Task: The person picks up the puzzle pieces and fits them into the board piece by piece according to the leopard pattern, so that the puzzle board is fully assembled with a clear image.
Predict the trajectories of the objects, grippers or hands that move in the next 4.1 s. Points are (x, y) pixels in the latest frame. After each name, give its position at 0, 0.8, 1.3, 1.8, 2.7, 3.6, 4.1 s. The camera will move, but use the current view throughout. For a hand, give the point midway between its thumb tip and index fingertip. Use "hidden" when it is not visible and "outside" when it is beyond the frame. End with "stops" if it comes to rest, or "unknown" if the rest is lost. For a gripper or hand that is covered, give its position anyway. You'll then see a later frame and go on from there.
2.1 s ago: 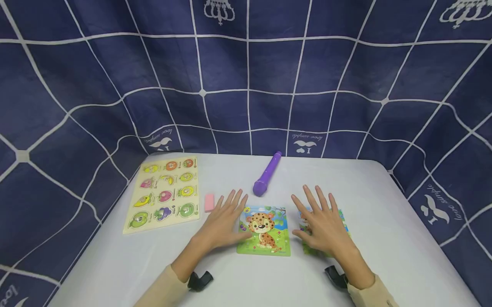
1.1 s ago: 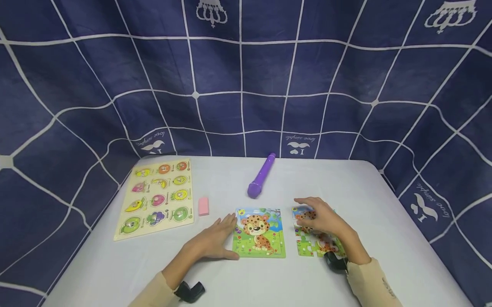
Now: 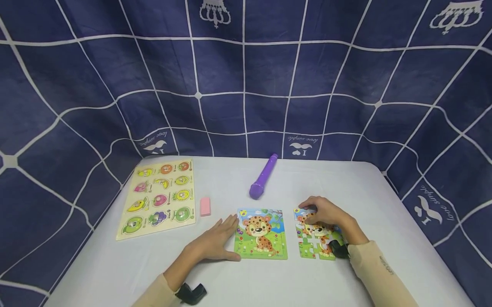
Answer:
blue corner puzzle piece with leopard ear: (304, 216) (303, 216) (303, 216) (292, 215) (247, 217) stops
right hand: (300, 217) (301, 219) (301, 218) (291, 217) (252, 221) (245, 221) (246, 221)

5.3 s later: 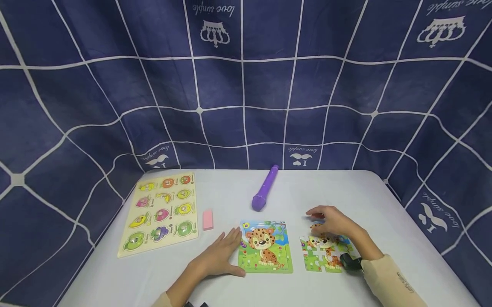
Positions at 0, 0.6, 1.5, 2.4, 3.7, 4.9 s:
puzzle piece with spotted leopard forehead: hidden (321, 227) (321, 227) (319, 225) (292, 227) (263, 231)
right hand: (307, 225) (323, 230) (324, 231) (323, 230) (296, 231) (265, 234)

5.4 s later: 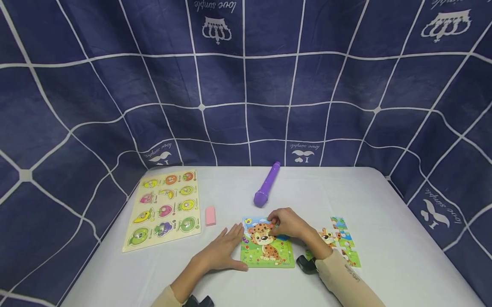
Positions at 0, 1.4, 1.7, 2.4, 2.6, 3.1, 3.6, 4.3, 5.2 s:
right hand: (266, 231) (267, 233) (279, 232) (335, 224) (341, 226) stops

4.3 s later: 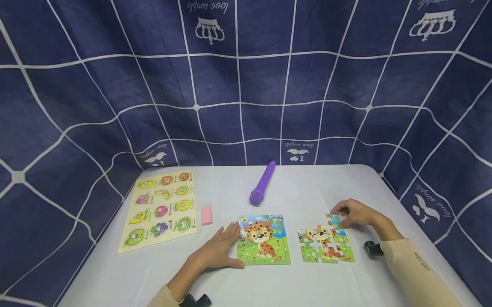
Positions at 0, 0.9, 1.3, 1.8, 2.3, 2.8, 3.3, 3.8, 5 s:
blue and green corner puzzle piece: (334, 219) (336, 218) (335, 218) (323, 218) (300, 219) (281, 223) (276, 224) stops
right hand: (335, 224) (338, 223) (337, 222) (325, 222) (299, 222) (281, 226) (274, 228) stops

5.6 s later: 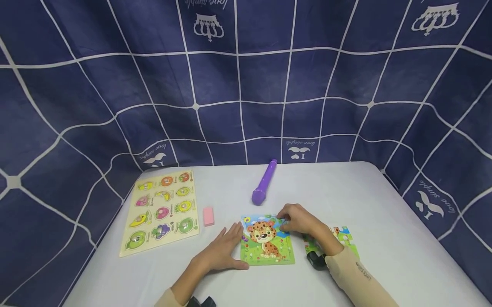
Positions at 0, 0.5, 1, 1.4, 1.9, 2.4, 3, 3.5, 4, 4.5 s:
right hand: (276, 228) (277, 227) (280, 227) (287, 228) (301, 231) (309, 236) (312, 239) (312, 240) (313, 241) (313, 237)

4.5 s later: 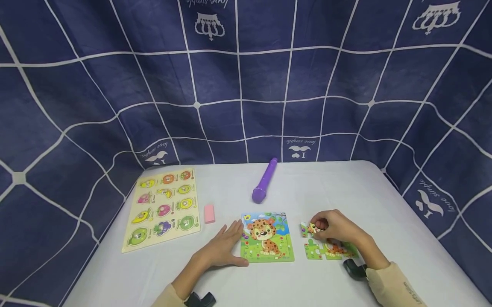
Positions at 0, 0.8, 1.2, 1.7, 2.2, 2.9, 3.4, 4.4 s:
puzzle piece with flowers and leopard cheek: (309, 229) (304, 227) (303, 227) (282, 231) (255, 234) stops
right hand: (312, 235) (307, 233) (305, 233) (283, 236) (259, 241) (254, 242) stops

